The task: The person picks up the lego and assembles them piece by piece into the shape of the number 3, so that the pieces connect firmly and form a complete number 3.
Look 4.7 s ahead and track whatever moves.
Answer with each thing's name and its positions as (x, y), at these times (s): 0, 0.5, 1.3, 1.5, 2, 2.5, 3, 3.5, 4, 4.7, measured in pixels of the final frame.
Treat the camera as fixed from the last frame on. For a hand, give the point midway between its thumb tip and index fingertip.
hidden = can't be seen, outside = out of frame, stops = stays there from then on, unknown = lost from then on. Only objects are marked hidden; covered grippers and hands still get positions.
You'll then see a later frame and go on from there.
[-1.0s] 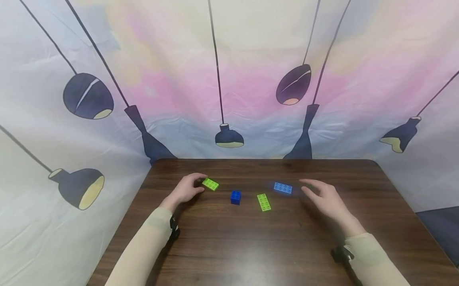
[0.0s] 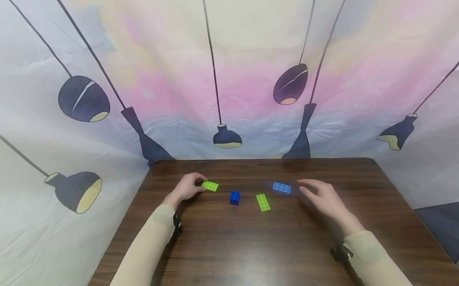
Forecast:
lime green rectangular lego brick: (210, 186) (207, 186) (251, 210) (263, 216) (265, 224) stops
left hand: (200, 185) (197, 188) (241, 212) (252, 219) (254, 226) stops
right hand: (294, 185) (296, 185) (300, 181) (301, 178) (305, 178) (308, 178) (309, 179) (310, 186) stops

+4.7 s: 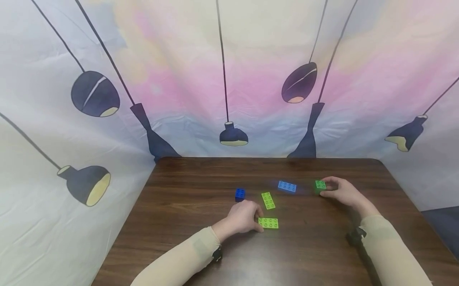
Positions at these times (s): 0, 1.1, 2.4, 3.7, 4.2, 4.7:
green square lego brick: (320, 187) (322, 186) (296, 207) (280, 217) (278, 219) (277, 219)
right hand: (315, 188) (318, 188) (290, 210) (273, 222) stops

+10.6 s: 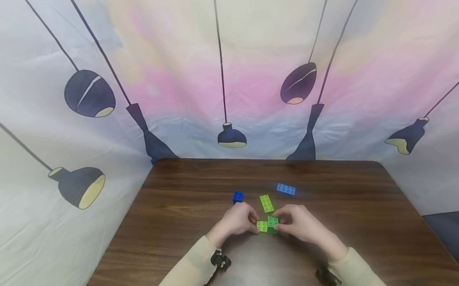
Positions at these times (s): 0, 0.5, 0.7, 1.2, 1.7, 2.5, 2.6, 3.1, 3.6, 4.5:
right hand: (268, 224) (268, 224) (268, 224) (268, 224) (268, 223) (269, 224) (269, 224) (282, 202) (284, 189) (287, 191)

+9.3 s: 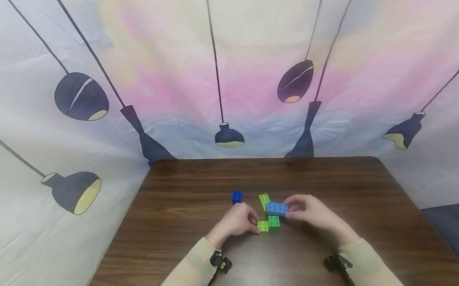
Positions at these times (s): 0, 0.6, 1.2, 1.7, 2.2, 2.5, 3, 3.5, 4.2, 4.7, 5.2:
light blue rectangular lego brick: (277, 209) (273, 212) (271, 216) stops
right hand: (280, 210) (277, 214) (273, 218) stops

